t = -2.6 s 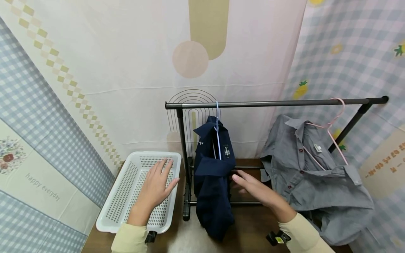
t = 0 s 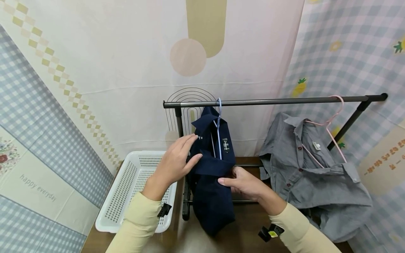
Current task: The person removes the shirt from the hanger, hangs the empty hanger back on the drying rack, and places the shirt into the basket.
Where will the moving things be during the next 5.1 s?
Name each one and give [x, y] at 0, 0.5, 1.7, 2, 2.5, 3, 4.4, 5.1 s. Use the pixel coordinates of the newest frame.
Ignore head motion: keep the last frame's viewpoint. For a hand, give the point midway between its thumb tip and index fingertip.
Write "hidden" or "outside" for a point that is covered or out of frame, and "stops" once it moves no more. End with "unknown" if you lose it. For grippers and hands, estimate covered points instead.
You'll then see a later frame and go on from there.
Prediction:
navy blue shirt: [213, 175] [214, 175] [222, 183] [223, 184] [227, 189] [231, 191] [246, 181] [232, 184]
light blue hanger: [219, 137] [221, 138] [227, 156] [229, 157] [233, 157] [235, 155] [242, 154] [219, 155]
left hand: [201, 145] [207, 141] [230, 148] [232, 151] [235, 151] [238, 147] [246, 145] [224, 142]
right hand: [220, 175] [223, 175] [238, 191] [245, 196] [257, 191] [257, 173] [275, 151] [251, 153]

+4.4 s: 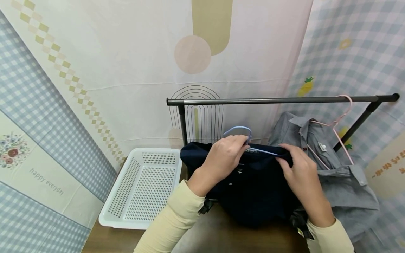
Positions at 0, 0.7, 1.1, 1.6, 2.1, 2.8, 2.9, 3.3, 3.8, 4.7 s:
navy blue shirt: [248, 181] [234, 183] [228, 185] [230, 185] [231, 187] [231, 190] stops
light blue hanger: [245, 153] [222, 154] [213, 154] [213, 155] [214, 156] [212, 158] stops
left hand: [249, 144] [226, 141] [218, 139] [216, 139] [219, 137] [217, 139] [218, 139] [216, 139] stops
right hand: [279, 151] [254, 152] [248, 154] [246, 154] [247, 156] [250, 160] [251, 160] [252, 161] [256, 163] [265, 163]

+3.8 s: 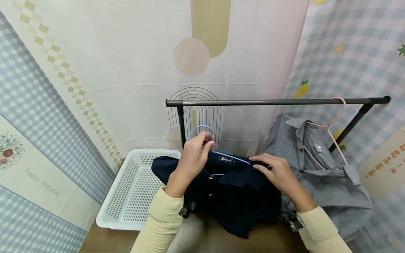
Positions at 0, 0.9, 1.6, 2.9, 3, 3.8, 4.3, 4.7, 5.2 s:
light blue hanger: [210, 160] [208, 159] [206, 158] [215, 156] [215, 156] [217, 156] [221, 157] [224, 158] [226, 159]
left hand: [215, 140] [212, 140] [211, 139] [217, 138] [219, 138] [221, 137] [225, 138] [229, 140] [232, 141]
right hand: [253, 163] [262, 163] [267, 162] [261, 171] [261, 171] [266, 167] [264, 164] [255, 164] [251, 167]

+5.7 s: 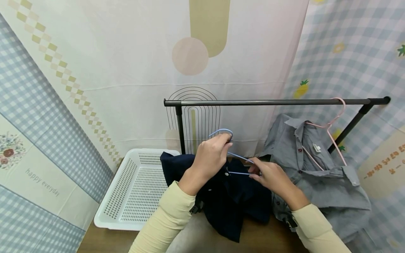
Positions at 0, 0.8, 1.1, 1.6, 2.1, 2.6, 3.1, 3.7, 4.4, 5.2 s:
navy blue shirt: [225, 193] [224, 193] [223, 193] [221, 193] [219, 194] [217, 192] [216, 191] [216, 192] [219, 192] [221, 194]
light blue hanger: [227, 160] [229, 158] [230, 157] [232, 158] [238, 159] [245, 159] [260, 157] [281, 143] [297, 137] [294, 139]
left hand: [233, 141] [231, 144] [226, 148] [219, 150] [212, 150] [203, 147] [197, 146] [201, 151] [221, 165] [241, 186]
right hand: [250, 169] [254, 171] [256, 169] [258, 171] [265, 173] [275, 175] [289, 175] [304, 171] [312, 168] [313, 170]

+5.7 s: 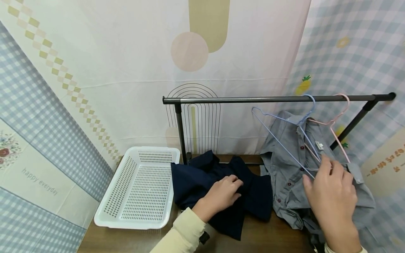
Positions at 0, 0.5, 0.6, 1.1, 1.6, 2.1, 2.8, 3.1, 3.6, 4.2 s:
left hand: [243, 189] [220, 177] [212, 176] [193, 183] [194, 184] [210, 178] [211, 171] [209, 174] [215, 168] [213, 172]
right hand: [315, 166] [280, 169] [272, 170] [233, 182] [223, 188] [241, 183] [257, 173] [256, 176] [245, 174] [238, 182]

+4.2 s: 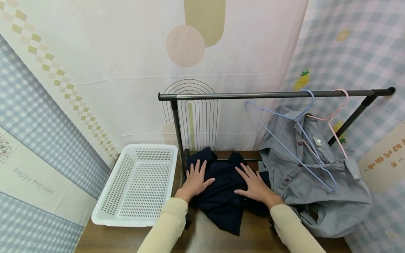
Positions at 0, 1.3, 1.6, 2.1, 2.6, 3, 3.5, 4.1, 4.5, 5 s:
left hand: [211, 169] [209, 164] [207, 158] [207, 162] [217, 148] [230, 174] [230, 191] [221, 178] [216, 179] [217, 180]
right hand: [236, 178] [236, 183] [235, 183] [236, 183] [236, 183] [243, 181] [245, 174] [238, 177] stops

